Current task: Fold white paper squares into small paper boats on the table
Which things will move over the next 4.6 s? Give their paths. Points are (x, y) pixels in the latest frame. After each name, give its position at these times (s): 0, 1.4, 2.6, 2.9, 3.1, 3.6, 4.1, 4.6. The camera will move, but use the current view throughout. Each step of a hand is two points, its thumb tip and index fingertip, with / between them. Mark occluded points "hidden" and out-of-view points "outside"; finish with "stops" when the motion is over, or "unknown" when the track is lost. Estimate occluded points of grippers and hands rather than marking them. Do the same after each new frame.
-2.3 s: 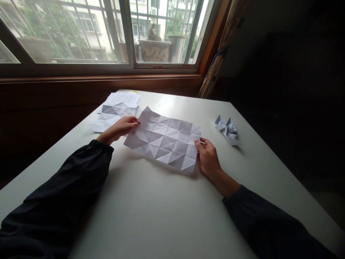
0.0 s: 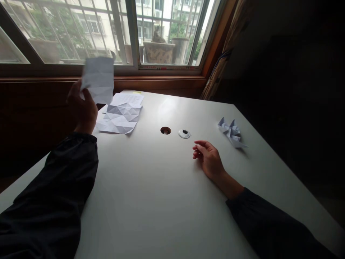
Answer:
white origami paper: (237, 144) (237, 144) (237, 144) (237, 144) (237, 144) (237, 140) (178, 148) (181, 150)
right hand: (197, 145)/(196, 143) (192, 145)/(190, 145) (189, 150)/(187, 150) (190, 150)/(188, 150) (200, 143)/(197, 142) (234, 144)/(237, 138) (188, 157)/(184, 154) (184, 155)/(189, 143)

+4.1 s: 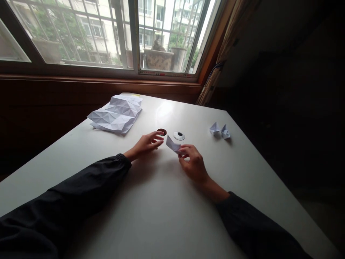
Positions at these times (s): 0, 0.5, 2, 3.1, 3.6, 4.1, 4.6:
left hand: (161, 140)/(163, 134) (171, 145)/(172, 142) (172, 151)/(173, 143) (172, 155)/(181, 145) (165, 149)/(177, 139) (169, 152)/(177, 142) (175, 155)/(178, 141)
right hand: (182, 155)/(179, 152) (179, 152)/(183, 142) (178, 153)/(174, 151) (171, 156)/(166, 159) (168, 161)/(171, 146) (173, 156)/(173, 145) (181, 152)/(180, 140)

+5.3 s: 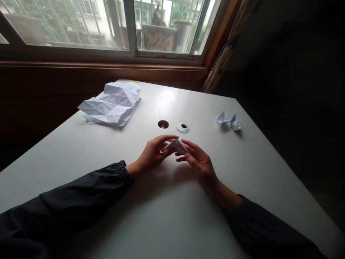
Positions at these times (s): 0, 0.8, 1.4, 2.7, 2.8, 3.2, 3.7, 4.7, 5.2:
white origami paper: (177, 146) (178, 152) (181, 148) (186, 153) (182, 159) (180, 157) (180, 157) (174, 152) (179, 148)
left hand: (177, 151)/(178, 138) (178, 156)/(180, 143) (177, 151)/(176, 138) (177, 154)/(182, 154) (176, 153)/(180, 156) (176, 159)/(177, 145) (175, 158)/(180, 139) (173, 149)/(166, 130) (168, 137)/(169, 135)
right hand: (186, 155)/(183, 141) (182, 153)/(181, 152) (189, 147)/(184, 146) (197, 144)/(185, 143) (192, 146)/(185, 145) (192, 146)/(183, 148) (189, 148)/(184, 146) (185, 154)/(183, 155) (188, 148)/(187, 149)

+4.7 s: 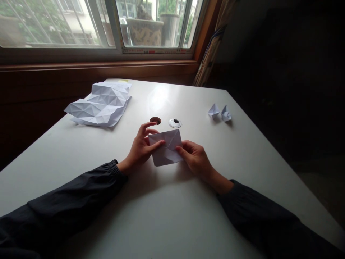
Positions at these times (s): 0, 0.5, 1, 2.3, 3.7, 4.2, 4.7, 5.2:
white origami paper: (167, 147) (171, 142) (163, 142) (175, 145) (181, 145) (176, 148) (180, 130) (175, 116)
left hand: (165, 143)/(157, 126) (158, 133)/(160, 130) (165, 144)/(160, 130) (167, 151)/(168, 148) (184, 160)/(183, 151) (179, 150)/(184, 137) (180, 103)/(180, 122) (176, 97)/(174, 98)
right hand: (177, 148)/(175, 149) (180, 142)/(179, 143) (178, 142)/(170, 144) (184, 147)/(179, 136) (187, 152)/(189, 146) (190, 137)/(182, 139) (185, 112)/(179, 127) (189, 96)/(184, 111)

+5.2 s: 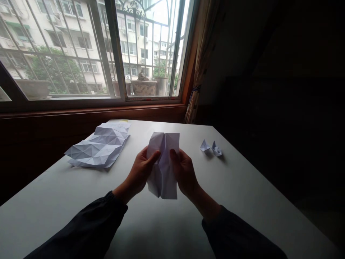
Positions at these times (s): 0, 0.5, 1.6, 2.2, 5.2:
white origami paper: (163, 165) (161, 157) (159, 175) (157, 176) (99, 153)
small white paper boat: (205, 147) (205, 147) (205, 147) (205, 147) (198, 146)
left hand: (162, 151)/(162, 149) (137, 144)/(136, 145) (138, 166)/(140, 162) (138, 165)/(139, 164) (148, 178)/(152, 176)
right hand: (173, 150)/(171, 159) (187, 147)/(188, 158) (182, 156)/(182, 161) (184, 155)/(185, 159) (191, 164)/(194, 162)

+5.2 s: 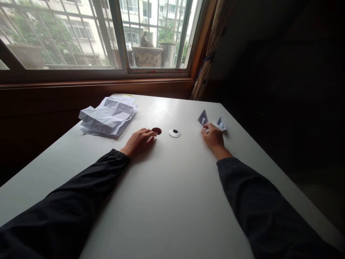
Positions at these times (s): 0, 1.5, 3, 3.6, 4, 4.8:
small white paper boat: (204, 120) (170, 151) (168, 151) (166, 153) (165, 153) (170, 152)
left hand: (156, 141)/(159, 139) (168, 154)/(169, 147) (166, 153)/(165, 157) (164, 158)/(168, 148) (164, 156)/(166, 146) (168, 152)/(169, 148)
right hand: (197, 130)/(200, 129) (176, 153)/(171, 148) (175, 154)/(173, 158) (173, 155)/(172, 159) (173, 155)/(171, 158) (171, 154)/(166, 148)

